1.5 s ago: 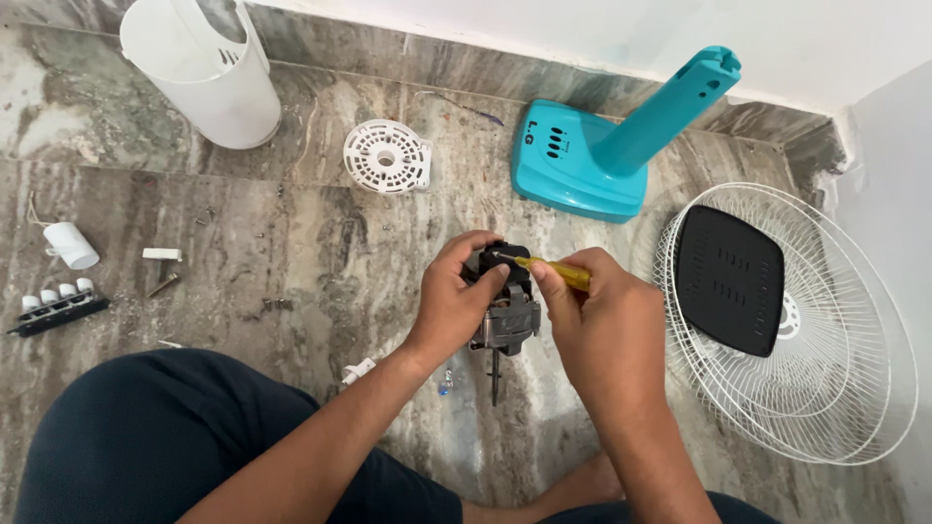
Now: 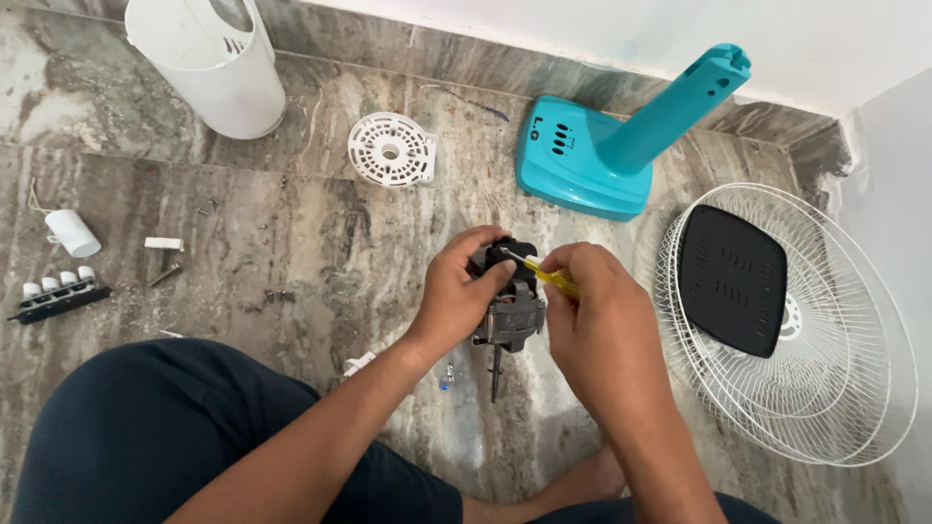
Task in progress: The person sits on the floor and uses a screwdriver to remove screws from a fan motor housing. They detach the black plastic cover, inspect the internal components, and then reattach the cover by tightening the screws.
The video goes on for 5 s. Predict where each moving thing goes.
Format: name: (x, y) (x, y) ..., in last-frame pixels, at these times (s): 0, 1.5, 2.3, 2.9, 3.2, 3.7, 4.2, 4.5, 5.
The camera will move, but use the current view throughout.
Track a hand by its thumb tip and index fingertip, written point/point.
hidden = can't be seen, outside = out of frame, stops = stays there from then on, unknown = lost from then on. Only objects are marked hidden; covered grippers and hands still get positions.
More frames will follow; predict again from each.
yellow-handled screwdriver: (545, 274) (553, 264) (635, 231) (553, 238) (593, 229) (556, 241) (520, 252) stops
fan motor with black gearbox cover: (505, 301) (502, 295) (502, 297) (499, 305) (476, 298) (470, 303) (438, 284) (439, 293) (458, 296)
left hand: (510, 266)/(504, 235) (504, 265)/(502, 236) (503, 265)/(502, 237) (508, 279)/(509, 248) (480, 266)/(491, 236) (473, 271)/(459, 232) (433, 257)/(426, 241) (443, 253)/(417, 239) (469, 267)/(439, 249)
right hand: (545, 282)/(551, 259) (556, 257)/(569, 247) (581, 249)/(597, 263) (529, 253)/(546, 253) (542, 268)/(563, 262) (511, 283)/(530, 276) (481, 293)/(502, 287) (481, 297)/(504, 292) (487, 306)/(494, 291)

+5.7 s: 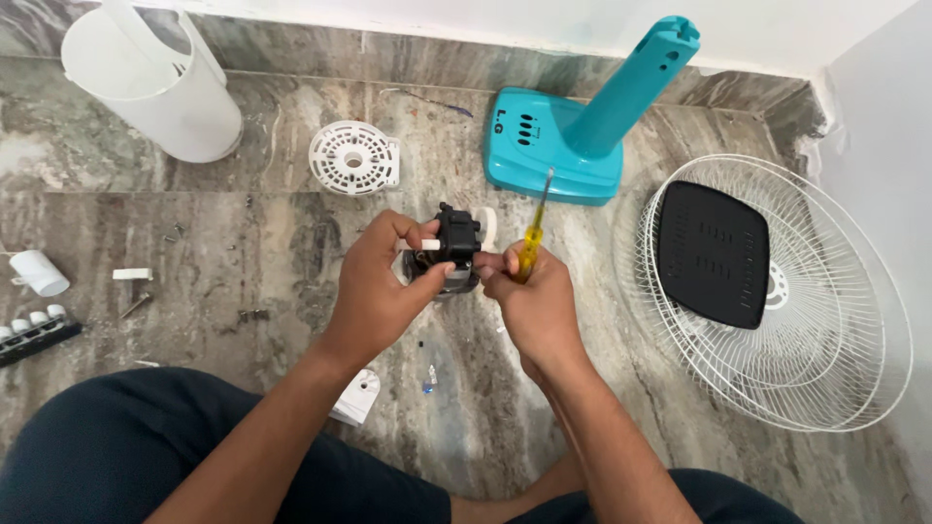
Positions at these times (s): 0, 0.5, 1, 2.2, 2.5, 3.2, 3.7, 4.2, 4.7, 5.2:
yellow-handled screwdriver: (534, 231) (510, 241) (535, 230) (536, 223) (531, 226) (517, 226) (535, 227) (479, 272) stops
fan motor with black gearbox cover: (447, 255) (435, 266) (420, 283) (431, 285) (429, 286) stops
left hand: (446, 267)/(418, 249) (436, 272)/(417, 218) (388, 284)/(406, 242) (426, 267)/(437, 244) (427, 266)/(438, 244) (422, 261)/(433, 242) (418, 256)/(429, 241) (417, 260)/(431, 224) (417, 260)/(431, 227) (425, 264)/(437, 229)
right hand: (485, 275)/(507, 271) (469, 302)/(488, 291) (500, 289)/(527, 278) (487, 283)/(512, 267) (476, 286)/(508, 271) (469, 264)/(499, 276) (543, 248)/(557, 213) (474, 282)/(482, 255) (474, 279)/(480, 254) (461, 287)/(481, 240)

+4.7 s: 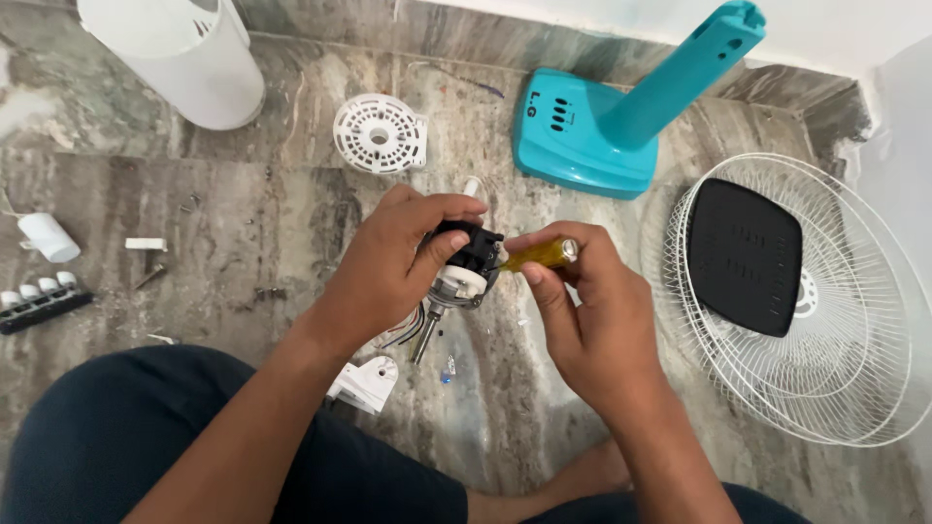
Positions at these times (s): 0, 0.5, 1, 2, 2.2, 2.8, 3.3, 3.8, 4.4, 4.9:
left hand: (462, 240)/(479, 204) (470, 244)/(486, 207) (473, 251)/(487, 220) (467, 245)/(486, 220) (469, 239)/(488, 216) (469, 240)/(487, 215) (469, 239)/(486, 215) (471, 240)/(488, 222) (472, 241)/(488, 224) (479, 248)/(495, 231)
right hand: (527, 264)/(535, 238) (511, 271)/(540, 222) (495, 281)/(521, 206) (543, 276)/(562, 241) (541, 259)/(564, 234) (535, 262)/(565, 234) (539, 264)/(567, 237) (526, 270)/(539, 227) (520, 263)/(539, 224) (505, 268)/(517, 211)

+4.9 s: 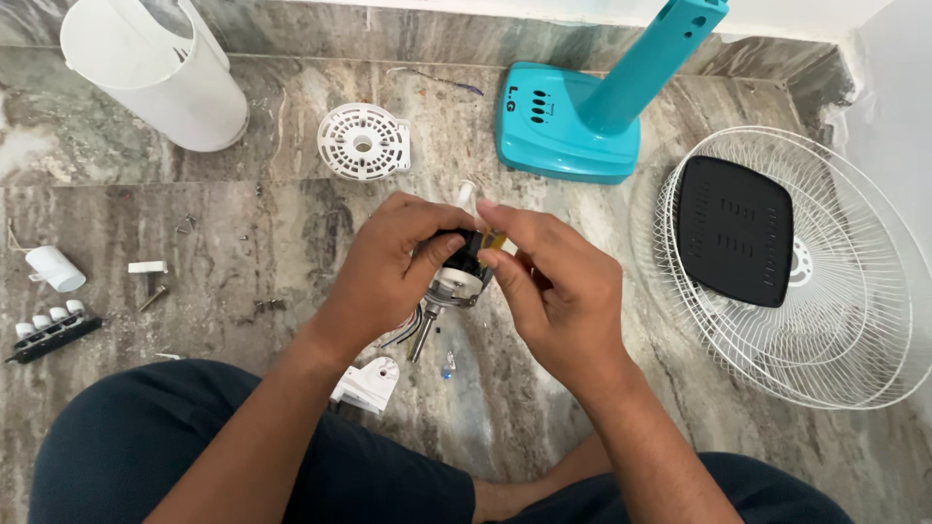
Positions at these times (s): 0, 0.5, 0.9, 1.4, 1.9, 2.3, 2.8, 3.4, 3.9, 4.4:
right hand: (482, 260)/(486, 203) (497, 252)/(521, 209) (517, 249)/(513, 200) (513, 256)/(509, 197) (503, 251)/(505, 187) (512, 250)/(513, 192) (494, 251)/(490, 196) (507, 256)/(501, 197) (504, 252)/(502, 198) (497, 258)/(514, 220)

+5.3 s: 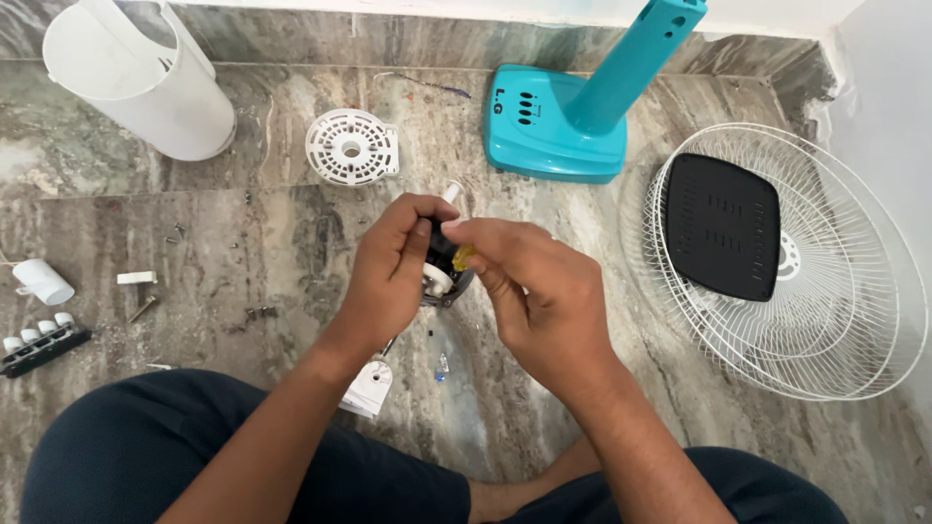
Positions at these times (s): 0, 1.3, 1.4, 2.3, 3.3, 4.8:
yellow-handled screwdriver: (463, 258) (469, 249) (475, 248) (469, 248) (478, 245) (481, 247)
right hand: (467, 259)/(456, 229) (464, 260)/(461, 224) (465, 262)/(475, 228) (470, 255)/(465, 224) stops

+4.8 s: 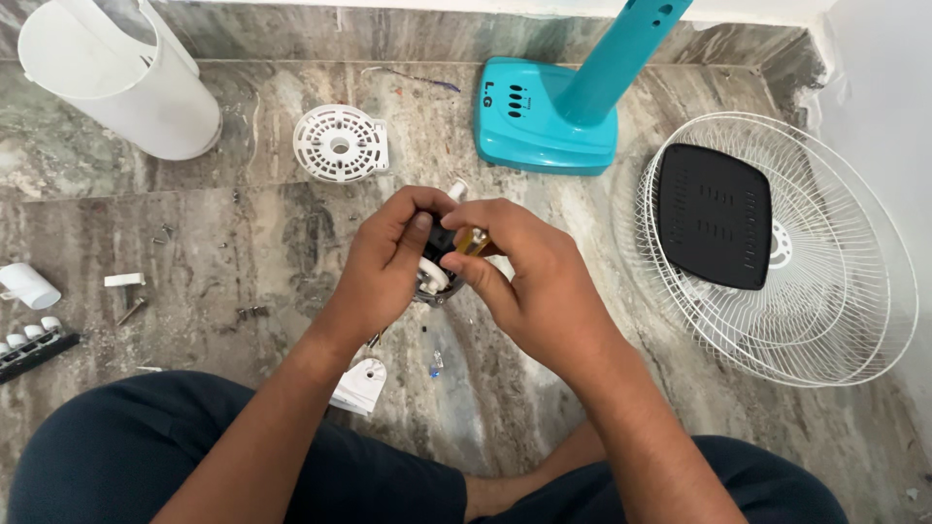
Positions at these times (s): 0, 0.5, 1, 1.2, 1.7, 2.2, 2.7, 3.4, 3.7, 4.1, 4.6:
yellow-handled screwdriver: (469, 242) (475, 239) (480, 238) (472, 245) (462, 245) (465, 242) (468, 239) (479, 238) (472, 241) (467, 237) (504, 231)
left hand: (427, 215)/(452, 210) (419, 210)/(441, 202) (426, 215)/(450, 209) (423, 213)/(445, 207) (419, 212)/(443, 203) (420, 210)/(443, 199) (423, 211)/(448, 203) (421, 209)/(442, 197) (417, 208)/(441, 195) (419, 211)/(442, 198) (404, 202)/(428, 193)
right hand: (444, 266)/(455, 223) (443, 260)/(468, 230) (456, 242)/(460, 198) (469, 263)/(453, 224) (462, 258)/(460, 243) (459, 249)/(462, 240) (463, 258)/(453, 218) (460, 254)/(476, 225) (445, 259)/(469, 220) (437, 249)/(467, 221) (469, 232)/(494, 214)

